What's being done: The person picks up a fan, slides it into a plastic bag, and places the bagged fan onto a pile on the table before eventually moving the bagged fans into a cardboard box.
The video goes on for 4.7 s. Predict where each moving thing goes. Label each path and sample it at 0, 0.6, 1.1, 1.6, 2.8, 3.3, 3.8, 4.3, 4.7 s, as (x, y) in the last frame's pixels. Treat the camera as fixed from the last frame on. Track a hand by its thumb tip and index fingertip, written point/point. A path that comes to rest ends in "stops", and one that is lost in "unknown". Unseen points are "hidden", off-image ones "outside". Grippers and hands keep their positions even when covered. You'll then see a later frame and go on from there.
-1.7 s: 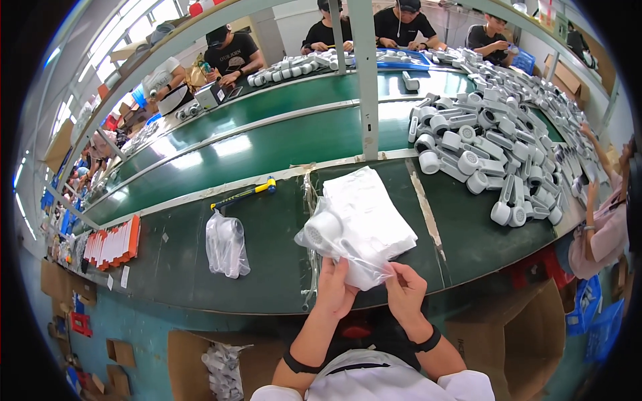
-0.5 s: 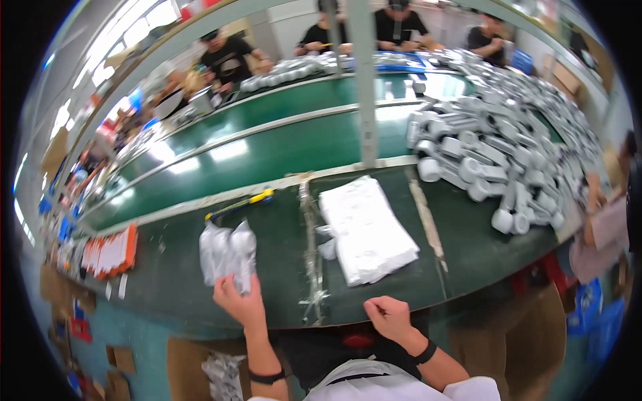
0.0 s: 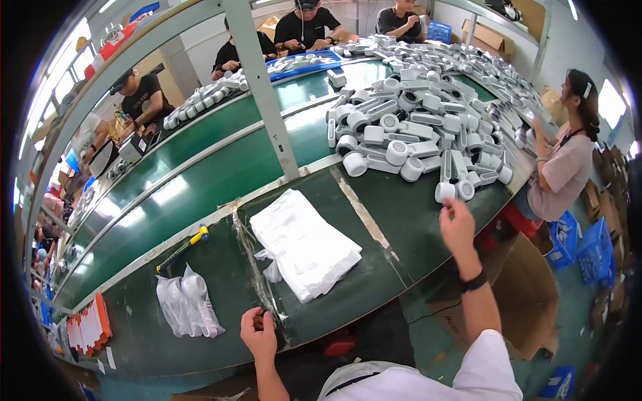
white handheld fan: (461, 178) (458, 178) (413, 224) (385, 268) (345, 303) (351, 300) (352, 299) (351, 292) (345, 290)
clear plastic bag: hidden hidden hidden (308, 246) (312, 256) (319, 261) (327, 267) (333, 267) (333, 270)
left hand: (268, 315)/(260, 310) (263, 314)/(259, 312) (318, 294)/(314, 287) (322, 273)/(321, 270) (311, 281)/(311, 279) (326, 292)/(324, 288) (332, 295)/(328, 288) (339, 298)/(337, 292) (347, 302)/(346, 295)
right hand: (443, 209)/(444, 201) (448, 176)/(441, 173) (414, 231)/(408, 228) (380, 280)/(381, 263) (352, 308)/(342, 276) (353, 304)/(355, 271) (353, 302)/(352, 281) (355, 297)/(358, 271) (352, 296)/(353, 272)

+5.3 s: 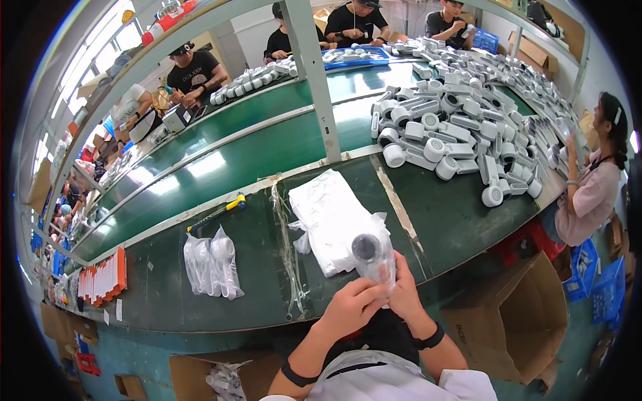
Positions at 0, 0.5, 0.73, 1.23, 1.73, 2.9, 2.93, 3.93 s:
white handheld fan: (372, 263) (378, 259) (374, 260) (363, 267) (365, 265) (315, 275) (313, 274) (243, 256)
clear plastic bag: (370, 251) (377, 248) (372, 250) (357, 257) (358, 254) (316, 268) (314, 267) (244, 254)
left hand: (383, 300)/(384, 289) (363, 281)/(360, 277) (358, 283)/(355, 280) (348, 279)/(340, 271) (353, 278)/(346, 265) (316, 269)/(327, 262) (311, 269)/(322, 262) (250, 278)/(234, 270)
right hand: (380, 267)/(385, 253) (391, 255)/(373, 264) (386, 255)/(370, 265) (374, 264)/(358, 272) (373, 263)/(356, 271) (349, 274)/(339, 275) (348, 276)/(340, 276) (354, 284)/(353, 282)

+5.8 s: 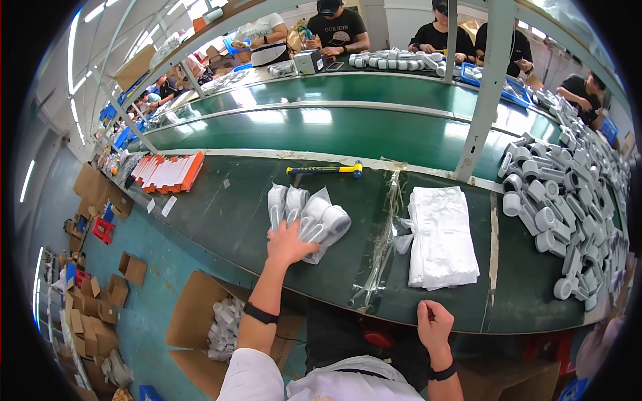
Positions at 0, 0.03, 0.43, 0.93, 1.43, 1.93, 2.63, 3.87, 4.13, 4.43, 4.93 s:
white handheld fan in clear bag: (312, 216) (312, 216) (312, 214) (325, 209) (307, 214) (194, 300) (226, 303) hidden hidden hidden hidden
bunch of bagged white fans: (296, 213) (296, 213) (295, 213) (297, 213) (274, 219) (184, 304) (219, 310) hidden hidden hidden hidden
white handheld fan: (329, 229) (329, 229) (328, 228) (341, 223) (323, 230) (209, 300) (232, 294) hidden hidden hidden hidden
clear plastic bag: (329, 229) (329, 229) (328, 228) (341, 223) (323, 230) (209, 300) (232, 294) hidden hidden hidden hidden
left hand: (317, 251)/(295, 222) (317, 250)/(295, 222) (314, 246)/(297, 226) (320, 238)/(309, 224) (303, 247)/(289, 233) (214, 318)/(198, 317) (239, 303)/(232, 313) (323, 266)/(324, 260) (333, 266)/(333, 261) stops

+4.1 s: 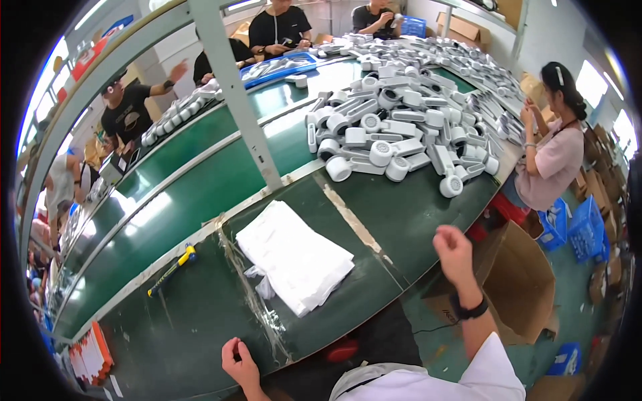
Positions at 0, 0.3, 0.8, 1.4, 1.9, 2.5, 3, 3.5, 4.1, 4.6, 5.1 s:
white handheld fan: (447, 175) (447, 174) (452, 174) (355, 340) (346, 349) (394, 293) (386, 294) (368, 279) (341, 313) (333, 314) (336, 309)
clear plastic bag: hidden hidden hidden hidden hidden (294, 252) (295, 255) (296, 258) (298, 261) (297, 267) (303, 278)
left hand: (241, 343)/(238, 339) (237, 342)/(235, 339) (237, 341)/(236, 339) (343, 375)/(319, 326) (330, 363)/(325, 327) (324, 290)/(316, 283) (317, 284)/(312, 283) (318, 283)/(315, 281) (299, 286)/(298, 284) (294, 299)/(294, 296) (326, 313)/(323, 309)
right hand: (437, 237)/(439, 231) (448, 169)/(457, 159) (453, 171)/(463, 156) (375, 338)/(363, 315) (393, 345)/(364, 331) (393, 324)/(385, 299) (384, 326)/(378, 301) (354, 308)/(357, 290) (357, 324)/(345, 301) (352, 321)/(340, 279) (345, 318)/(334, 288)

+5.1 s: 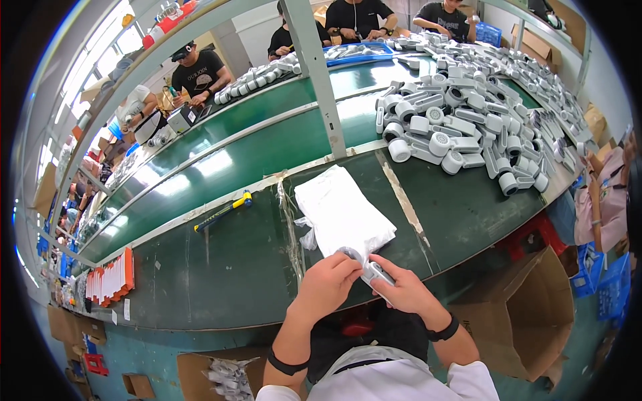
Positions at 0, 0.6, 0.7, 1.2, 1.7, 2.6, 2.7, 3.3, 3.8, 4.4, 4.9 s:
white handheld fan: (369, 273) (382, 266) (378, 264) (377, 261) (294, 269) (208, 262) (209, 260) (210, 266) stops
clear plastic bag: (348, 233) (365, 237) (370, 244) (376, 261) (296, 268) (207, 260) (208, 259) (211, 268) stops
white handheld fan: (451, 144) (451, 144) (451, 144) (451, 144) (451, 144) (451, 144) (451, 144) (451, 144) (454, 147) (467, 223) (438, 261)
left hand: (359, 272)/(357, 267) (367, 264)/(364, 262) (376, 273)/(373, 268) (352, 280)/(348, 266) (295, 265)/(299, 255) (219, 276)/(201, 274) (221, 277)/(201, 273) (293, 284)/(286, 274) (286, 282)/(283, 278) (324, 269)/(318, 257) (363, 254)/(360, 247)
right hand: (374, 284)/(371, 255) (386, 277)/(386, 256) (383, 275)/(385, 252) (384, 267)/(381, 259) (356, 273)/(349, 270) (362, 284)/(361, 283) (364, 284)/(362, 283) (450, 203)/(455, 192) (469, 152)/(460, 137) (448, 247)/(452, 233) (420, 286)/(422, 273)

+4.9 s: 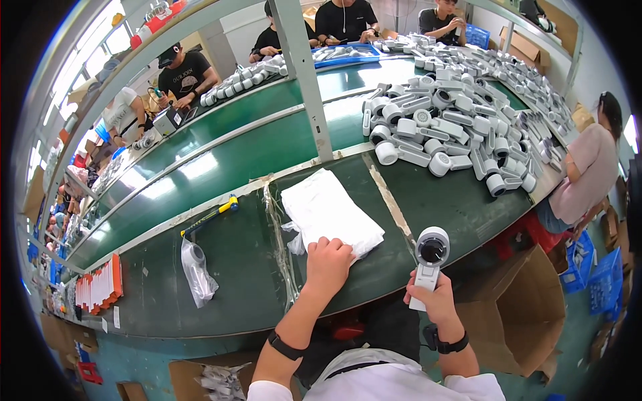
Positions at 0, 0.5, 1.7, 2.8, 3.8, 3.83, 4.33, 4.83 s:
white handheld fan: (428, 264) (416, 269) (363, 272) (366, 270) (376, 266) (376, 266) (376, 268) (366, 270)
clear plastic bag: (333, 218) (334, 220) (335, 233) (337, 224) (333, 230) (333, 231) (334, 232) (339, 232)
left hand: (352, 257)/(349, 251) (344, 242)/(342, 240) (327, 244)/(328, 244) (339, 249)/(337, 245) (339, 251)/(333, 239) (336, 251)/(331, 240) (331, 249)/(331, 243) (349, 254)/(348, 248)
right hand: (411, 289)/(412, 276) (398, 293)/(400, 281) (370, 286)/(368, 251) (368, 276)/(373, 248) (377, 268)/(367, 258) (377, 268)/(367, 257) (377, 270)/(373, 252) (367, 281)/(372, 252)

